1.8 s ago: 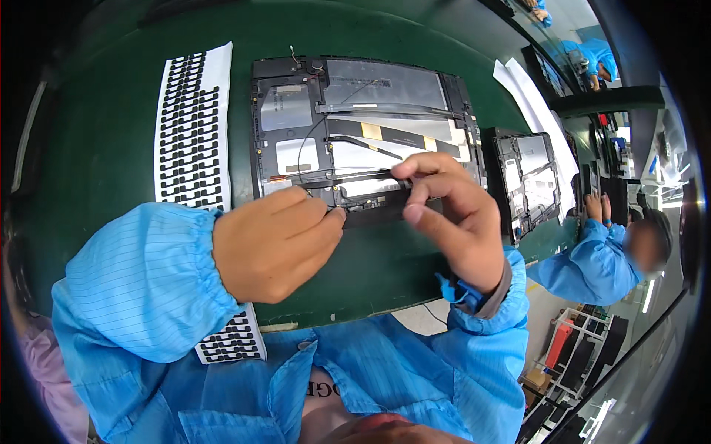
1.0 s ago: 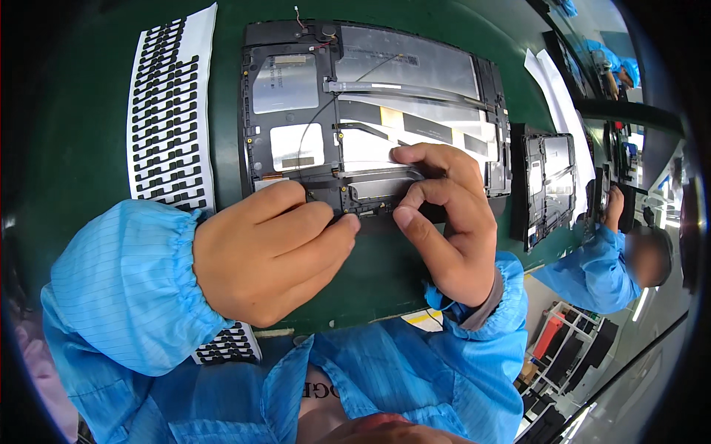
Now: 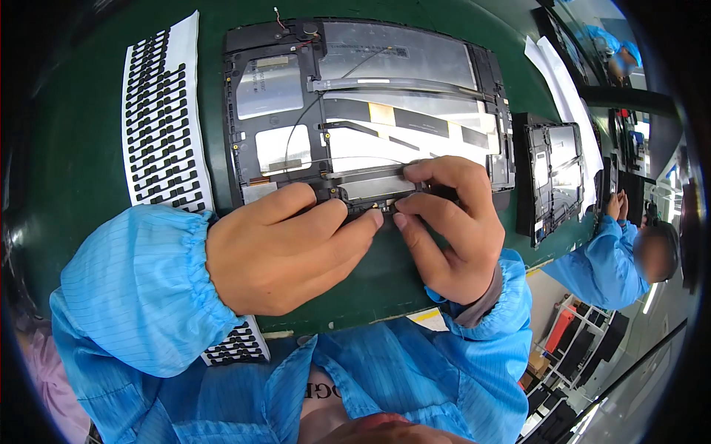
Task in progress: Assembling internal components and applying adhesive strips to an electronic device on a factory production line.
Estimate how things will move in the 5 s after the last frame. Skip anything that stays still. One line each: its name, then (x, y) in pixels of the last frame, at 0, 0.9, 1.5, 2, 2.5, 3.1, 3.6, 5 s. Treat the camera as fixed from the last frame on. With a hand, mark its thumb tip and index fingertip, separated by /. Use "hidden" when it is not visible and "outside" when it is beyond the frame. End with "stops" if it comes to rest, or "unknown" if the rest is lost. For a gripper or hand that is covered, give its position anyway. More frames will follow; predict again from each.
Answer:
open black tablet chassis: (369, 118) (369, 118) (369, 118) (369, 118) (369, 118) (369, 118) (369, 118) outside
left hand: (324, 249)/(350, 234) (207, 129)/(175, 58) (190, 119)/(183, 54) (333, 263)/(394, 213) (379, 237)/(417, 213) (406, 234)/(435, 213) (409, 228)/(434, 212) (207, 231)/(193, 155)
right hand: (409, 222)/(409, 208) (214, 63)/(216, 60) (179, 52)/(195, 42) (521, 196)/(516, 197) (476, 200)/(482, 193) (474, 203)/(479, 197) (471, 208)/(480, 195) (495, 30)/(483, 26)

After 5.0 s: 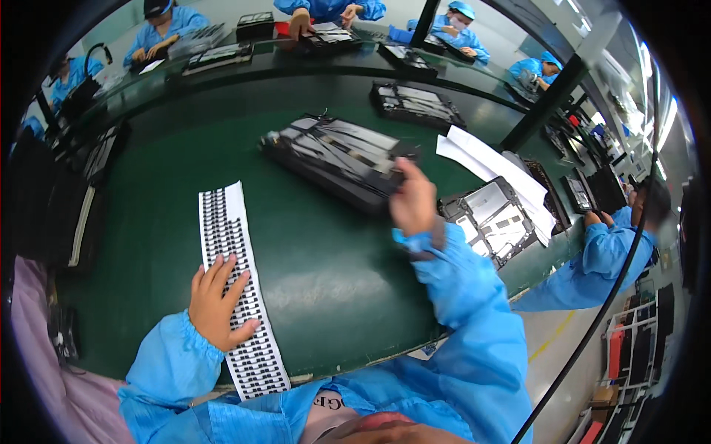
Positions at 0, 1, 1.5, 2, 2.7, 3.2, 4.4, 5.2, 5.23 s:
open black tablet chassis: (339, 158) (233, 118) (233, 118) (233, 118) (233, 118) (233, 118) hidden hidden hidden
open black tablet chassis: (417, 105) (417, 105) (392, 107) (342, 72) (361, 227) (346, 226) stops
left hand: (253, 324)/(243, 275) (421, 266)/(414, 240) (350, 111)/(326, 103) (284, 53)/(264, 39) (256, 315)/(255, 265) (268, 288)/(264, 247) (310, 321)/(326, 295) stops
right hand: (400, 157)/(394, 158) (437, 74)/(439, 76) (423, 115)/(428, 115) (408, 75)/(403, 74) (438, 211)/(436, 213) (298, 230)/(296, 221) (374, 275)/(374, 269) stops

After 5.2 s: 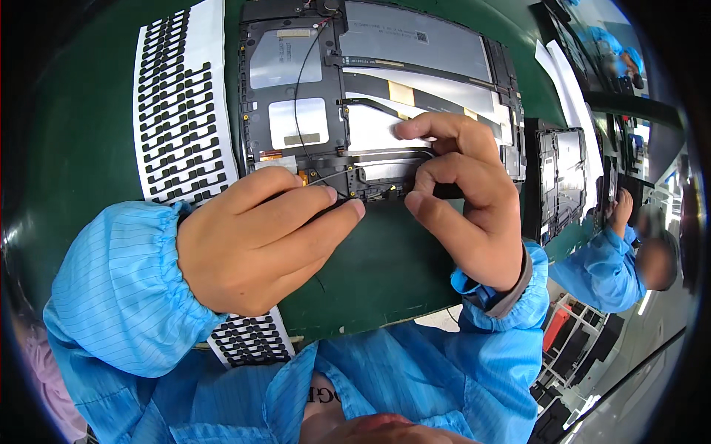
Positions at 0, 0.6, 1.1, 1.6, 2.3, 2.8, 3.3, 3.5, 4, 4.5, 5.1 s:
left hand: (300, 249)/(324, 219) (322, 236)/(354, 213) (328, 239)/(353, 221) (275, 197)/(309, 165) (216, 137)/(190, 54) (180, 126)/(183, 41) (371, 229)/(430, 198) (385, 227)/(423, 196) (396, 235)/(438, 200) (416, 222)/(443, 191) (418, 226)/(443, 192)
right hand: (419, 203)/(426, 197) (439, 202)/(446, 187) (417, 213)/(421, 194) (442, 181)/(444, 160) (221, 61)/(228, 53) (573, 159)/(563, 144) (487, 185)/(493, 183) (489, 191)/(494, 186) (484, 191)/(489, 185) (498, 199)/(507, 192) (486, 197)/(499, 186)

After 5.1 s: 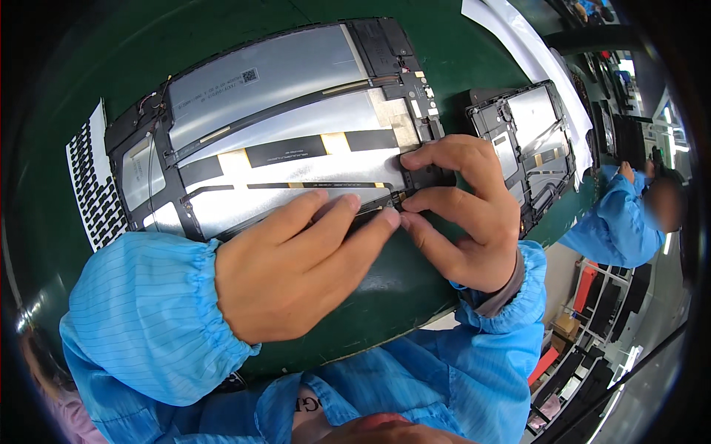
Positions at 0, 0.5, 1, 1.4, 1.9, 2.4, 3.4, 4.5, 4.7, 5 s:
open black tablet chassis: (276, 139) (276, 139) (278, 145) (257, 23) hidden hidden hidden hidden hidden hidden
open black tablet chassis: outside outside outside outside outside outside outside (237, 156) stops
left hand: (329, 276)/(352, 232) (306, 270)/(364, 225) (168, 276)/(126, 216) (183, 282)/(143, 218) (181, 270)/(127, 205) (119, 57)/(115, 17) (173, 241)/(152, 171) (182, 268)/(152, 222) (179, 265)/(151, 220) (172, 267)/(147, 224)
right hand: (417, 219)/(422, 207) (415, 202)/(419, 196) (425, 110)/(416, 91) (448, 16)/(418, 8) (138, 24)/(136, 21) outside (507, 5)/outside (160, 180)/(163, 174) (156, 177)/(156, 170) (146, 187)/(146, 180)

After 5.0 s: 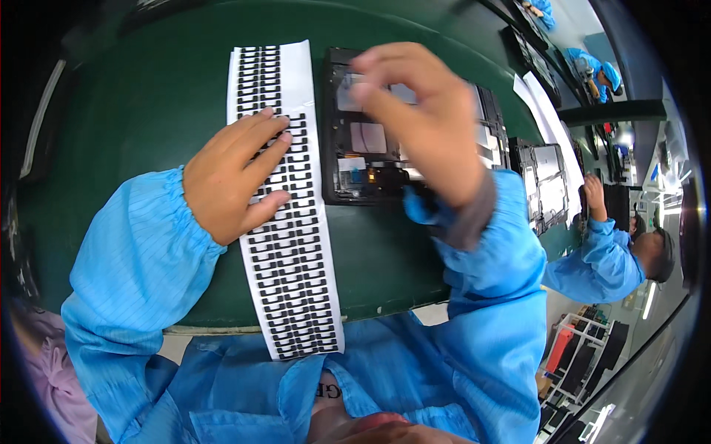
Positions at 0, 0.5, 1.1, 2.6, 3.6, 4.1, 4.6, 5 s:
small black adhesive strip: hidden hidden hidden hidden hidden (505, 120) (480, 199) (481, 198)
left hand: (272, 194)/(285, 138) (348, 251)/(382, 218) (351, 243)/(366, 219) (376, 233)/(395, 211) (282, 168)/(272, 90) (256, 153)/(276, 77) (408, 228)/(442, 206) (406, 225)/(438, 204)
right hand: (369, 97)/(370, 94) (446, 201)/(446, 200) (445, 202)/(445, 198) (437, 220)/(438, 200) (291, 103)/(296, 102) (514, 129)/(495, 114) (485, 198)/(488, 198) (488, 203)/(489, 199)

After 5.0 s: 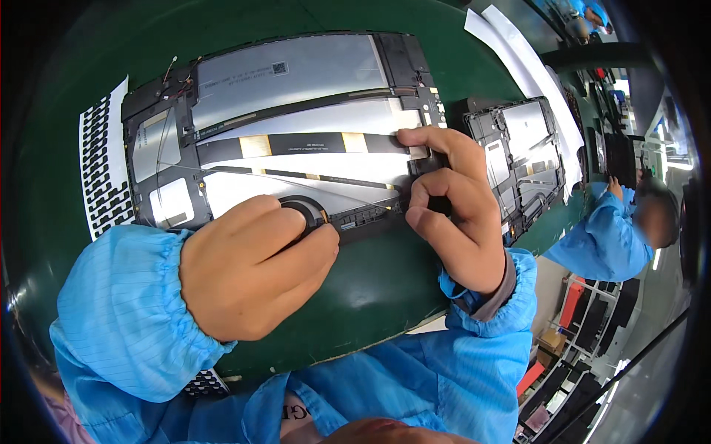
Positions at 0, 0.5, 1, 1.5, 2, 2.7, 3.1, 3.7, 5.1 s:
open black tablet chassis: (287, 139) (287, 139) (287, 139) (287, 139) (304, 144) outside hidden hidden hidden
open black tablet chassis: outside outside outside outside outside outside outside outside (360, 87)
left hand: (288, 276)/(322, 245) (325, 282)/(361, 240) (329, 273)/(359, 232) (345, 270)/(379, 238) (196, 290)/(181, 234) (216, 278)/(174, 211) (223, 276)/(204, 221) (128, 90)/(127, 51) (157, 251)/(135, 204)
right hand: (419, 218)/(419, 213) (415, 217)/(418, 212) (422, 230)/(430, 215) (417, 222)/(420, 210) (441, 166)/(456, 128) outside (117, 10)/(119, 11) outside (476, 115)/(461, 107)

